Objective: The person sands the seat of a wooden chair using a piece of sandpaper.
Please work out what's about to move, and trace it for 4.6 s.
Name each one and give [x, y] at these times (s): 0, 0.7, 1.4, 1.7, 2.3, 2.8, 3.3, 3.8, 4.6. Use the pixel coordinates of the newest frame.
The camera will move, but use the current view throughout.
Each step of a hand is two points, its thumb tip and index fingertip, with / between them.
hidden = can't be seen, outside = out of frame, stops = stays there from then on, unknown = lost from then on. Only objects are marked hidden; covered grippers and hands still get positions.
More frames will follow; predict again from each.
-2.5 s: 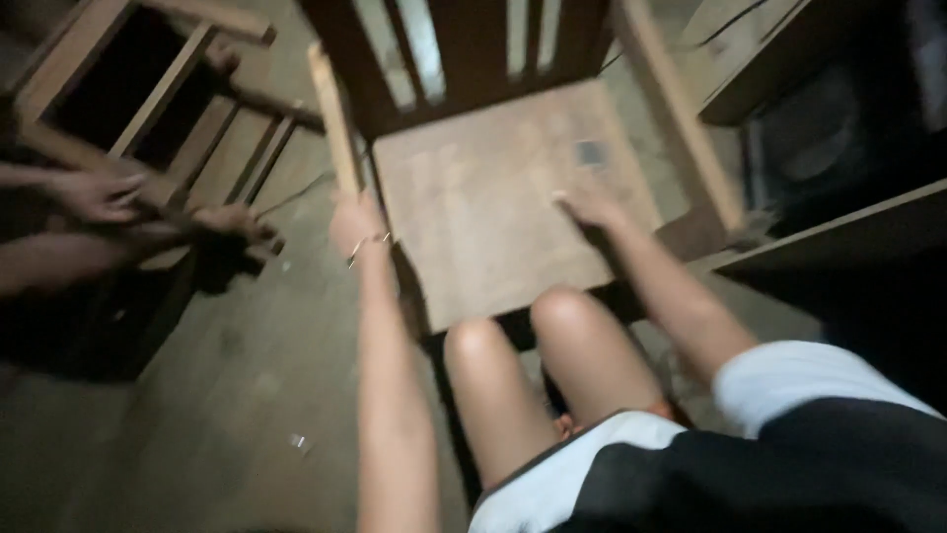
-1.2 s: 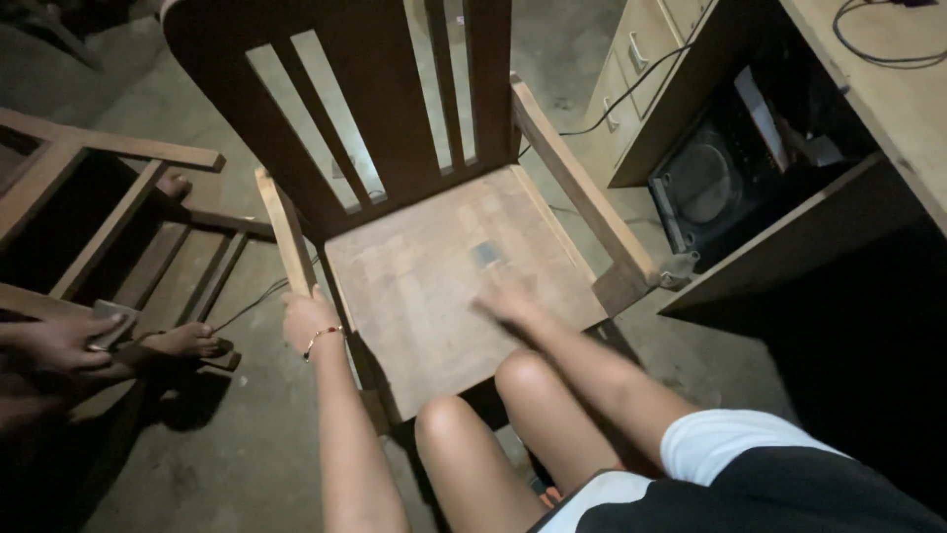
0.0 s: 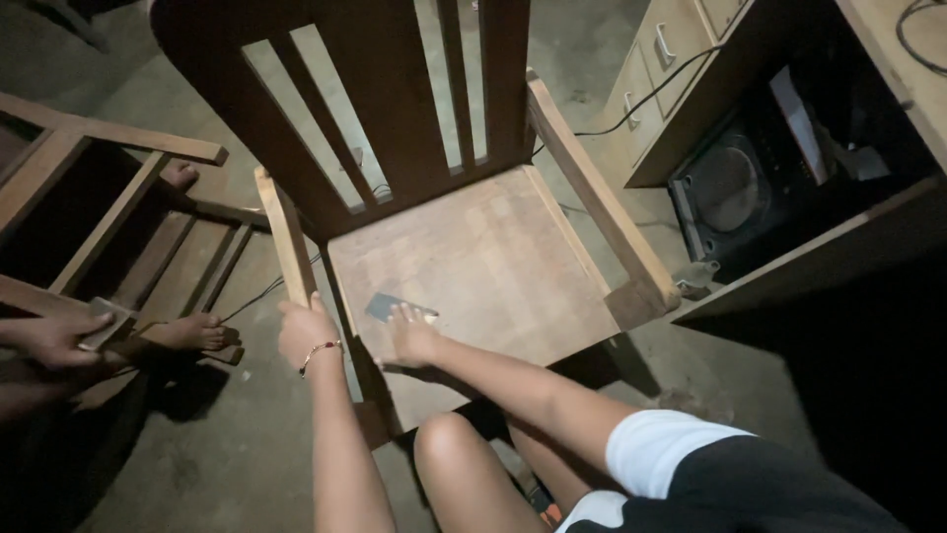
folded gray sandpaper: [398, 309] [461, 310] [555, 256] [471, 324] [532, 244] [434, 320] [571, 261] [417, 323] [463, 320]
left hand: [318, 295]/[298, 313] [324, 296]/[304, 312] [328, 295]/[308, 311] [328, 292]/[313, 310] [324, 303]/[308, 317] [322, 311]/[296, 322] [325, 310]/[307, 325] [325, 317]/[306, 334] [326, 308]/[311, 324]
right hand: [381, 363]/[395, 317] [454, 361]/[454, 337] [522, 295]/[535, 267] [446, 373]/[459, 329] [492, 272]/[524, 262] [414, 370]/[427, 332] [536, 282]/[548, 273] [406, 372]/[411, 332] [450, 376]/[456, 324]

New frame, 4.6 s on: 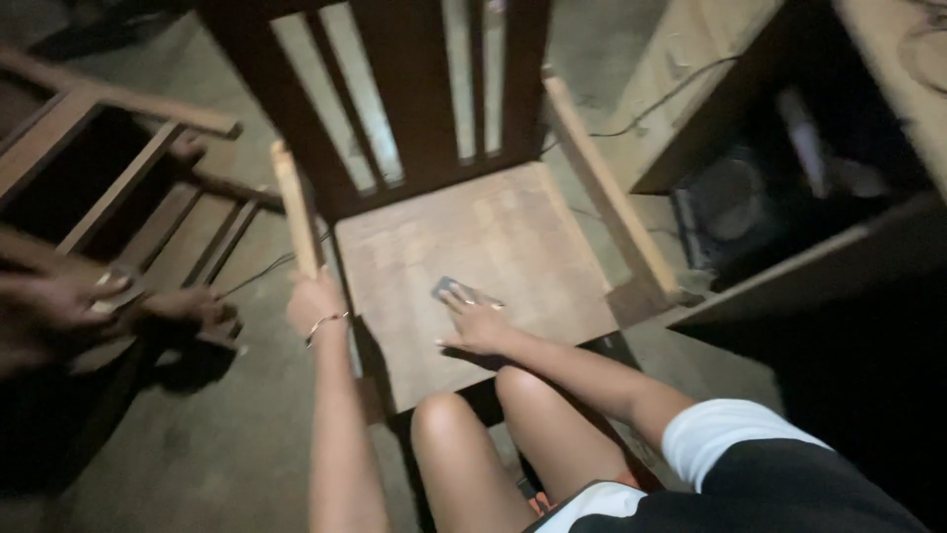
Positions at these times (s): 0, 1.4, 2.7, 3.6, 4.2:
folded gray sandpaper: [456, 292] [474, 208] [584, 252] [566, 235] [429, 266]
left hand: [326, 270]/[309, 284] [320, 273]/[297, 284] [340, 253]/[322, 267] [343, 247]/[321, 258] [322, 267]/[303, 281]
right hand: [439, 343]/[449, 296] [448, 242]/[455, 229] [546, 281]/[570, 255] [519, 270]/[547, 255] [402, 314]/[415, 276]

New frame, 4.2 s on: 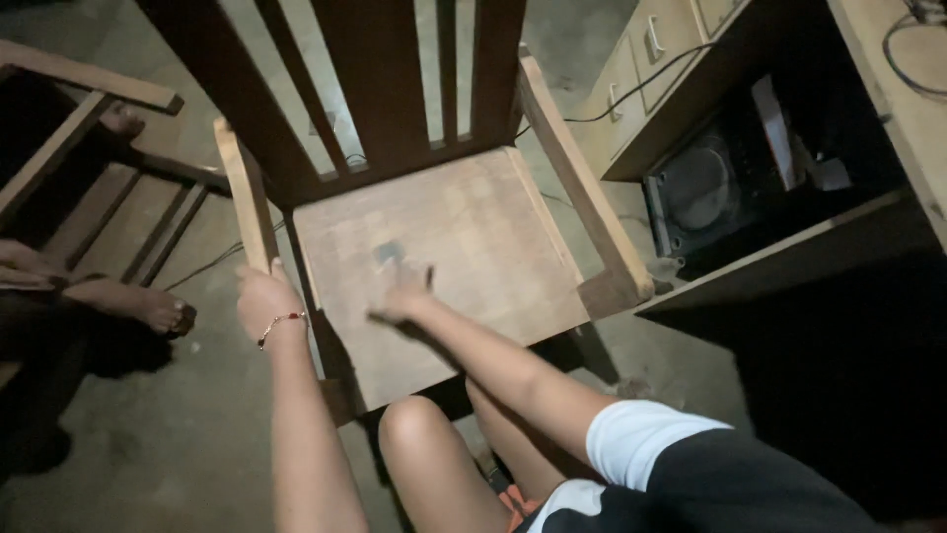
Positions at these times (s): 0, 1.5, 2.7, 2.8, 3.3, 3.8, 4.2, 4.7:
folded gray sandpaper: [395, 258] [481, 270] [408, 272] [391, 266] [541, 222] [369, 278] [536, 193] [371, 284]
left hand: [277, 263]/[257, 279] [286, 243]/[267, 259] [292, 233]/[276, 246] [291, 235]/[276, 249] [298, 234]/[273, 239] [293, 293]/[272, 293] [299, 295]/[272, 294] [301, 304]/[273, 308]
right hand: [368, 309]/[381, 269] [440, 318]/[466, 281] [398, 324]/[401, 293] [383, 313]/[382, 277] [503, 244]/[522, 238] [348, 319]/[362, 286] [507, 206]/[527, 196] [359, 321]/[371, 301]

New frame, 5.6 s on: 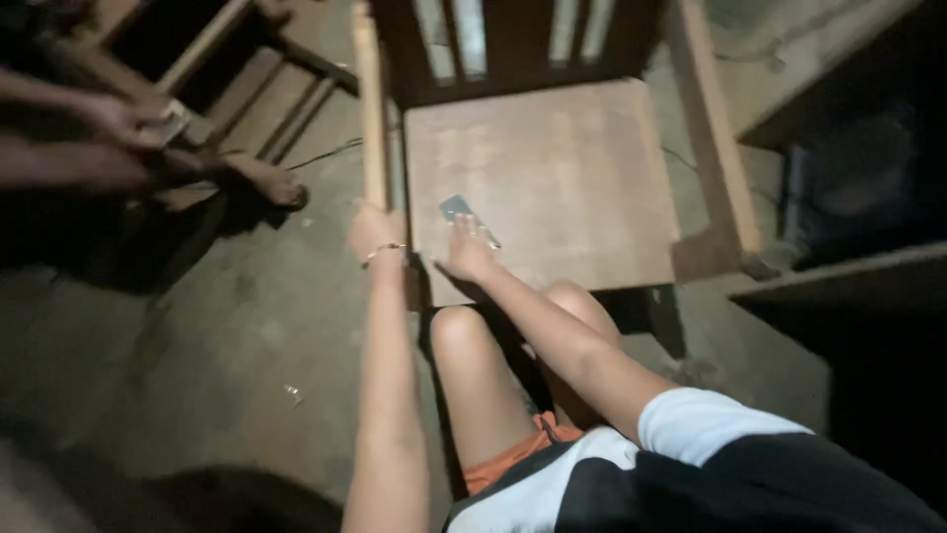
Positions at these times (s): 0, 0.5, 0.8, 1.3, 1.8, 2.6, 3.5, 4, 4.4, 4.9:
folded gray sandpaper: [463, 216] [657, 176] [486, 216] [606, 164] [472, 200] [507, 167] [554, 164] [537, 163] [607, 182] [545, 189]
left hand: [387, 217]/[366, 211] [389, 207]/[374, 202] [387, 215]/[373, 212] [383, 203]/[368, 198] [385, 210]/[373, 209] [403, 201]/[381, 197] stops
right hand: [435, 258]/[453, 225] [613, 196]/[635, 190] [467, 257]/[484, 228] [561, 194]/[580, 191] [446, 216]/[467, 200] [483, 200]/[509, 179] [528, 202]/[533, 198] [516, 199]/[529, 177] [573, 208]/[596, 189] [523, 220]/[537, 198]

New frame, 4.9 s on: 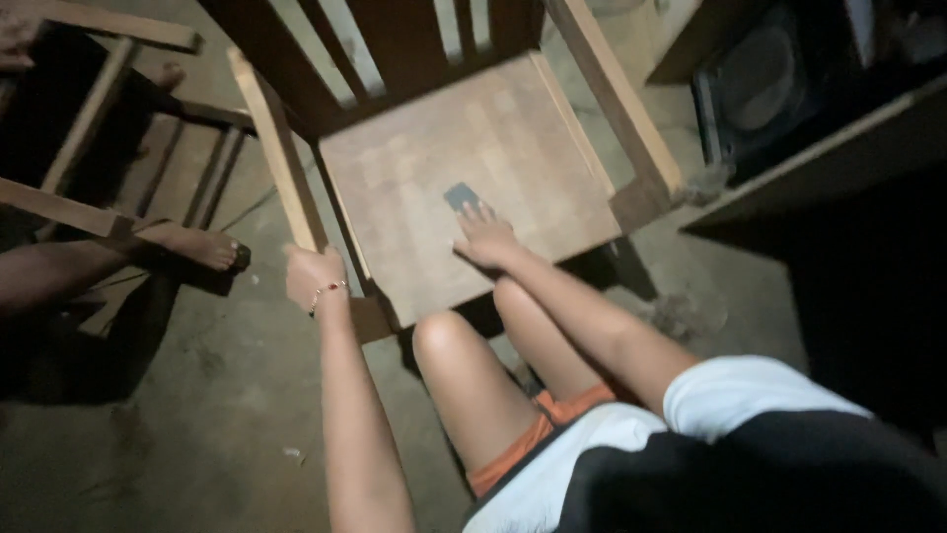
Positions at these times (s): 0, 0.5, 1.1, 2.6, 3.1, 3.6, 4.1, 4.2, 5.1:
folded gray sandpaper: [466, 201] [511, 156] [568, 154] [427, 201] [431, 200] [513, 139] [415, 206] [404, 218] [370, 239]
left hand: [330, 251]/[305, 257] [333, 255]/[307, 263] [330, 247]/[306, 254] [326, 267]/[296, 276] [328, 261]/[297, 269] [329, 264]/[301, 274] [334, 267]/[302, 276] [332, 267]/[302, 277] [316, 260]/[293, 268]
right hand: [454, 238]/[462, 211] [482, 201]/[495, 182] [526, 186]/[541, 178] [412, 249]/[425, 216] [418, 253]/[437, 214] [482, 184]/[508, 156] [396, 257]/[414, 217] [377, 270]/[394, 232] [364, 296]/[370, 252]

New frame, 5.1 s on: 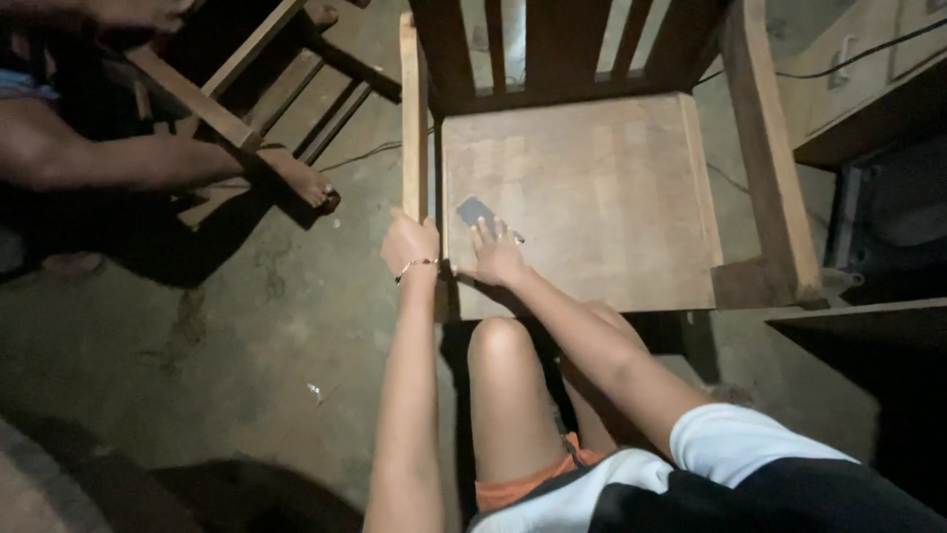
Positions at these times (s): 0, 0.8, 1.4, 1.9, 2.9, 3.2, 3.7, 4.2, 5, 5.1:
folded gray sandpaper: [482, 218] [541, 188] [698, 186] [512, 214] [507, 215] [709, 184] [497, 221] [709, 202] [529, 220] [529, 220]
left hand: [429, 220]/[406, 221] [437, 210]/[410, 212] [436, 213]/[409, 214] [438, 218]/[411, 219] [432, 213]/[407, 214] [438, 204]/[426, 207] [435, 212]/[406, 215] [438, 207]/[413, 208] stops
right hand: [458, 269]/[477, 230] [509, 236]/[535, 206] [633, 223]/[681, 195] [485, 272]/[501, 224] [464, 259]/[506, 220] [633, 192]/[678, 190] [466, 271]/[494, 232] [635, 218]/[671, 211] [607, 215]/[624, 203] [554, 224]/[568, 201]

